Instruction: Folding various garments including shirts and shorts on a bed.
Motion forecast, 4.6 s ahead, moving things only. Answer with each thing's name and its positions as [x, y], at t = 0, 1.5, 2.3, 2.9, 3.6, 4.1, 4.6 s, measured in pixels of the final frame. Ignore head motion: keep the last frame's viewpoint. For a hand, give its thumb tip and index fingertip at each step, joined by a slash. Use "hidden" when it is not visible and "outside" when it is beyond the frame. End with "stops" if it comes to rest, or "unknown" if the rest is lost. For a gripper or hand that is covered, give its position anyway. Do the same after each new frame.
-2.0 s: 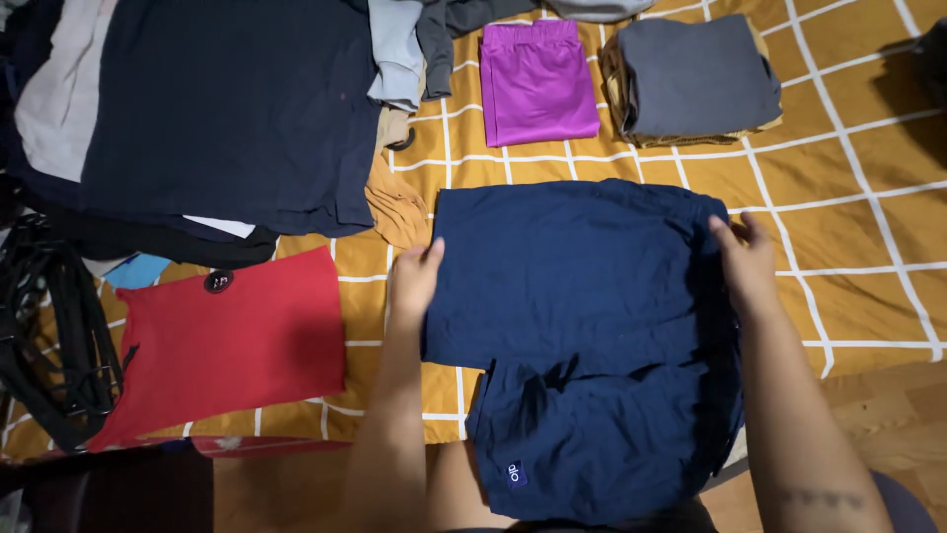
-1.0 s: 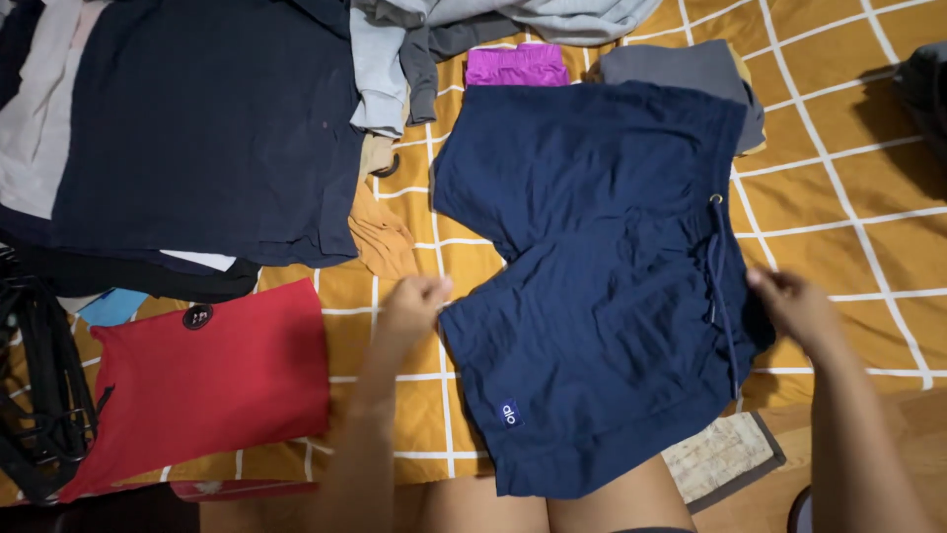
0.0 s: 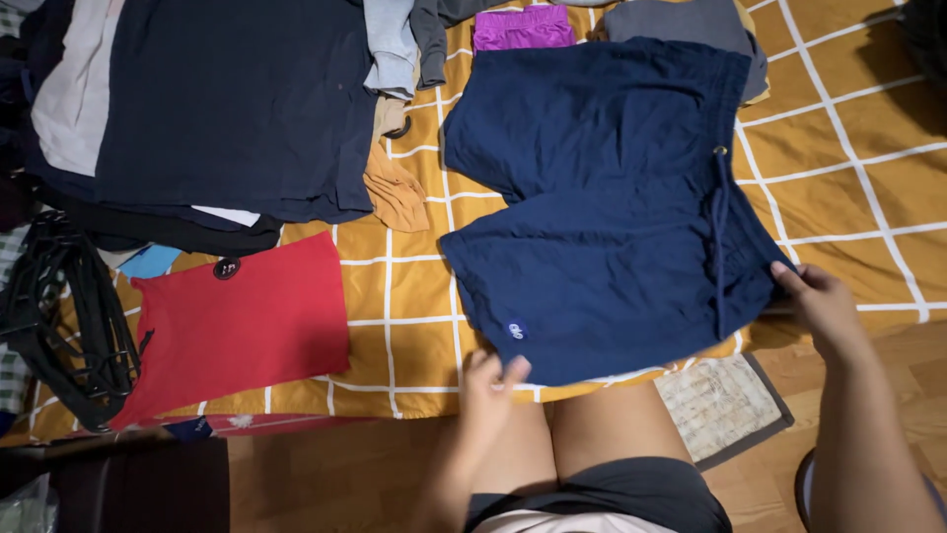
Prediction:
navy blue shorts: [604, 215] [588, 245] [596, 224] [600, 230] stops
left hand: [523, 363]/[503, 363] [437, 326]/[427, 325] [496, 275]/[458, 250] [547, 296]/[525, 257] [627, 307]/[617, 258] [544, 309]/[530, 268] [597, 361]/[584, 307]
right hand: [779, 265]/[779, 283] [654, 294]/[658, 274] [514, 263]/[510, 226] [638, 287]/[642, 253] [632, 273]/[625, 231] [650, 300]/[655, 262] [748, 252]/[773, 243]

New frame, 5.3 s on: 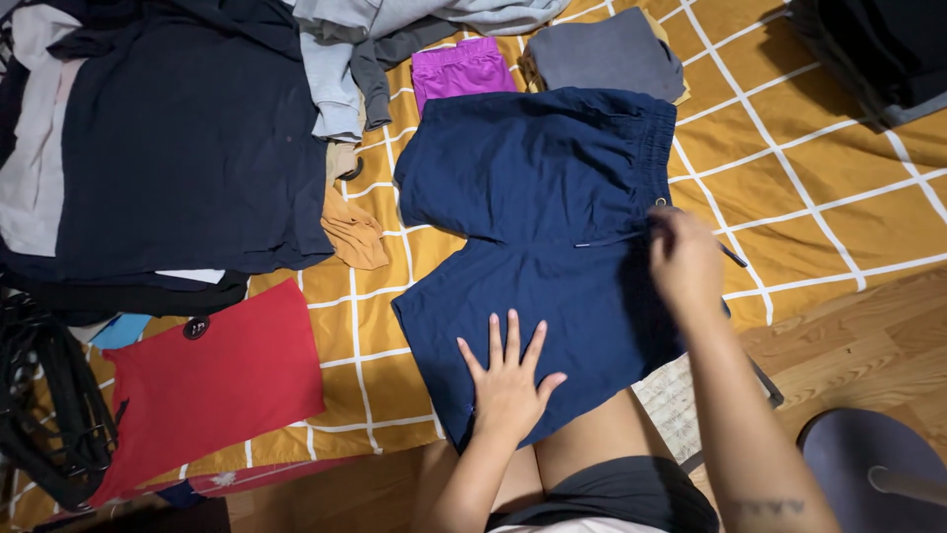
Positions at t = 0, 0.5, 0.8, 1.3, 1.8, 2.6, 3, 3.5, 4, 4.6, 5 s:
navy blue shorts: [550, 252] [544, 249] [546, 251] [550, 249] [550, 248] [542, 261] [545, 249] [545, 313] [548, 288] [550, 291] [555, 290]
left hand: [564, 371]/[543, 319] [591, 343]/[574, 292] [590, 342]/[571, 291] [590, 340]/[572, 289] [587, 341]/[567, 290] [458, 441]/[487, 390] [424, 377]/[447, 348] [402, 394]/[412, 377] [424, 272]/[423, 259] [427, 211]/[421, 221] [437, 211]/[421, 206]
right hand: [655, 238]/[651, 218] [615, 255]/[613, 222] [647, 249]/[639, 222] [627, 243]/[619, 218] [555, 269]/[565, 221] [702, 332]/[679, 295] [717, 320]/[701, 301] [767, 358]/[752, 335] [680, 283]/[678, 271] [681, 243]/[679, 245] [678, 248]/[679, 239]

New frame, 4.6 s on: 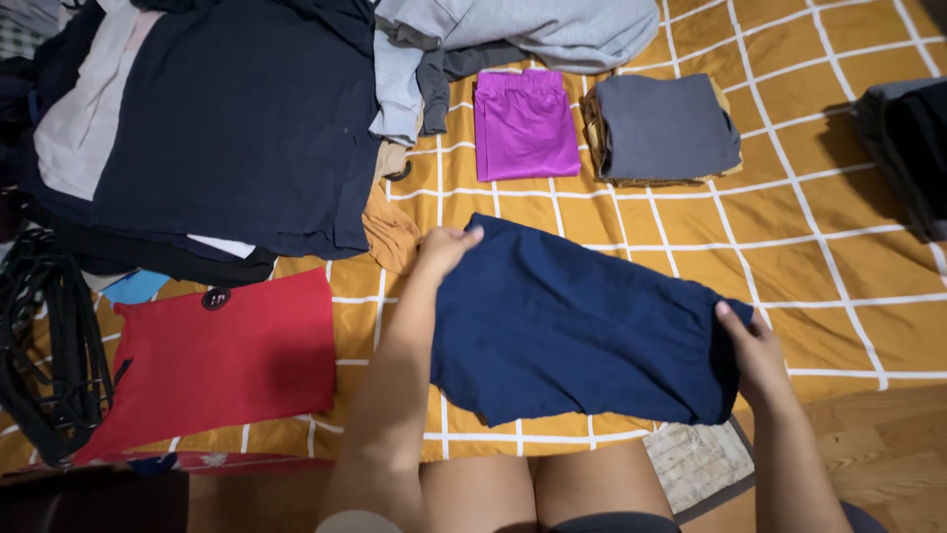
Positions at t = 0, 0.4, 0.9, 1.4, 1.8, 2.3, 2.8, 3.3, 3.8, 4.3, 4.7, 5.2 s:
navy blue shorts: [582, 329] [586, 328] [587, 321] [624, 235] [630, 317] [614, 320] [670, 132] [656, 136] [587, 250] [541, 283] [558, 331] [553, 332]
left hand: [476, 227]/[466, 235] [483, 228]/[467, 221] [489, 214]/[479, 209] [443, 166]/[431, 123] [415, 241]/[409, 224] [384, 282]/[361, 267] [333, 217]/[383, 165] [365, 241]/[411, 194] [374, 188]/[386, 175] [400, 363]/[425, 336] [417, 435]/[440, 404] [514, 431]/[532, 387]
right hand: [725, 308]/[718, 309] [722, 312]/[721, 303] [726, 313]/[736, 271] [827, 248]/[860, 226] [882, 239]/[865, 238] [855, 239]/[853, 218] [857, 231]/[858, 206] [859, 209]/[867, 201] [824, 191]/[825, 168] [719, 332]/[699, 306] [719, 389]/[700, 364] [644, 410]/[611, 372]

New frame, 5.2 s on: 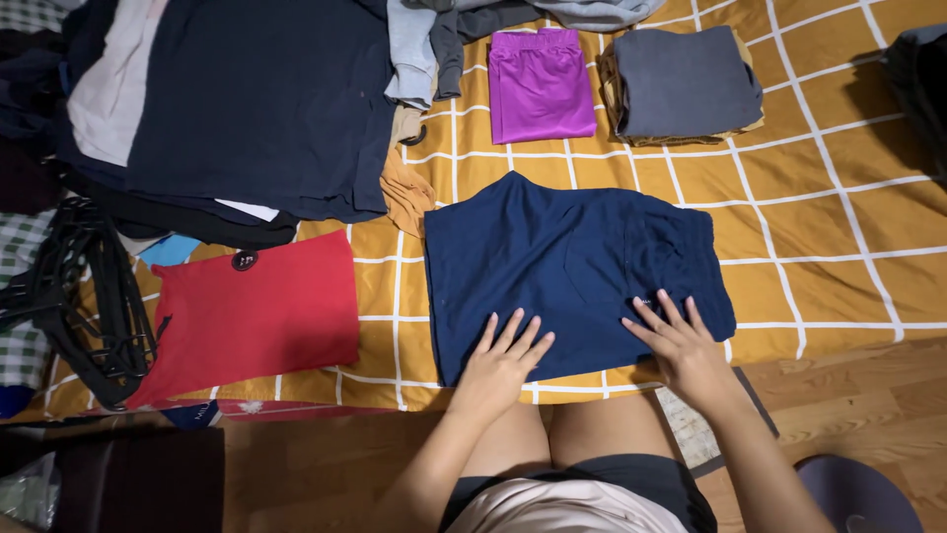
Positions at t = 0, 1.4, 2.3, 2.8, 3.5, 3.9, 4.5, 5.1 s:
navy blue shorts: [570, 281] [568, 292] [570, 286] [570, 282] [573, 289] [576, 293] [586, 295] [590, 286]
left hand: [531, 373]/[549, 332] [532, 282]/[520, 247] [525, 179]/[499, 181] [514, 170]/[505, 177] [523, 230]/[512, 198] [442, 220]/[439, 212] [447, 217]/[440, 220] [452, 213]/[442, 214]
right hand: [658, 357]/[627, 320] [610, 266]/[625, 229] [618, 252]/[627, 218] [606, 253]/[641, 209] [606, 257]/[641, 214] [611, 254]/[635, 215] [484, 218]/[484, 196] [499, 199]/[512, 166]

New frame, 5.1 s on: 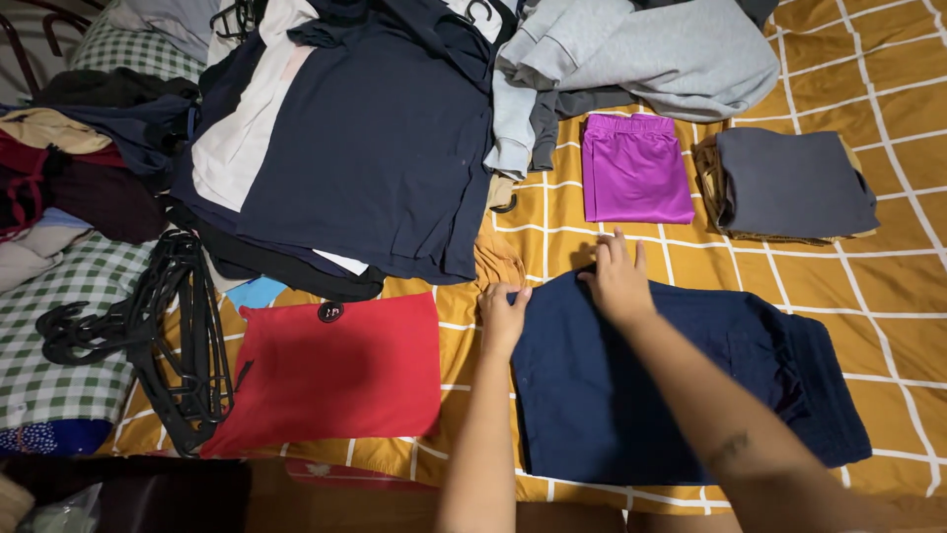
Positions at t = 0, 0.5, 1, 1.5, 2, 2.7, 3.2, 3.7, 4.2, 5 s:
navy blue shorts: [673, 382] [657, 373] [656, 374] [647, 371] [672, 390] [671, 389] [682, 389] [666, 391] stops
left hand: [527, 288]/[516, 287] [578, 298]/[552, 265] [559, 309]/[540, 275] [526, 293]/[524, 265] [516, 344]/[562, 321] [514, 344]/[563, 323] [559, 340]/[572, 310] [576, 353]/[543, 317] [526, 314]/[503, 318] [504, 318]/[493, 331]
right hand: [578, 280]/[594, 249] [663, 304]/[686, 269] [711, 331]/[740, 299] [621, 283]/[620, 257] [651, 348]/[619, 318] [685, 331]/[696, 294] [609, 368]/[603, 330] [696, 342]/[728, 308] [585, 321]/[590, 315] [585, 325]/[590, 316]

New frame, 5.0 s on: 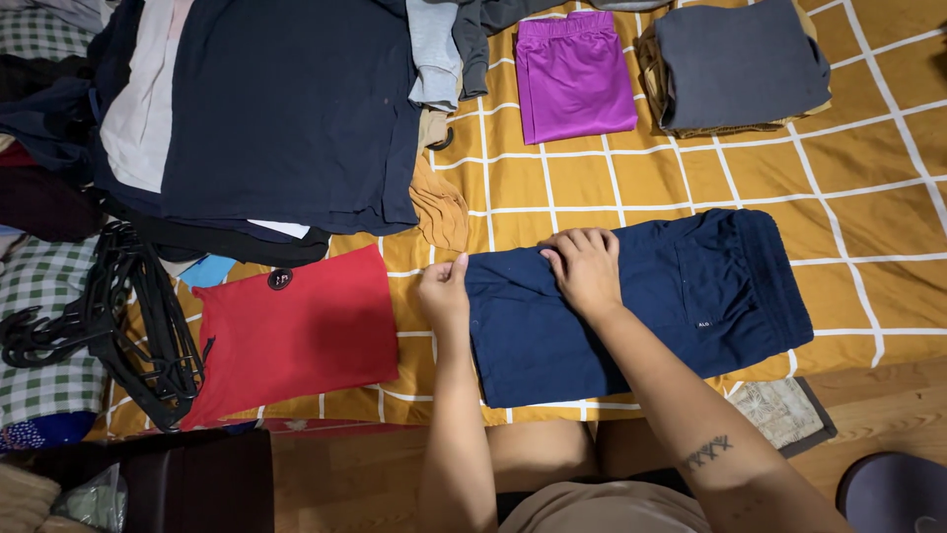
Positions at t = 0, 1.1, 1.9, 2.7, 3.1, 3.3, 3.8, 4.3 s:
navy blue shorts: [633, 311] [633, 301] [651, 307] [714, 312] [715, 311] [725, 314] [729, 311] [696, 307]
left hand: [463, 256]/[455, 270] [539, 263]/[524, 236] [508, 273]/[486, 248] [738, 216]/[728, 192] [783, 222]/[759, 207] [789, 206]/[755, 202] [771, 268]/[783, 261] [643, 218]/[626, 234]
right hand: [545, 251]/[549, 241] [553, 283]/[559, 238] [577, 318]/[596, 266] [625, 302]/[616, 275] [700, 318]/[669, 300] [719, 343]/[682, 322] [765, 406]/[718, 415] [733, 252]/[742, 212]

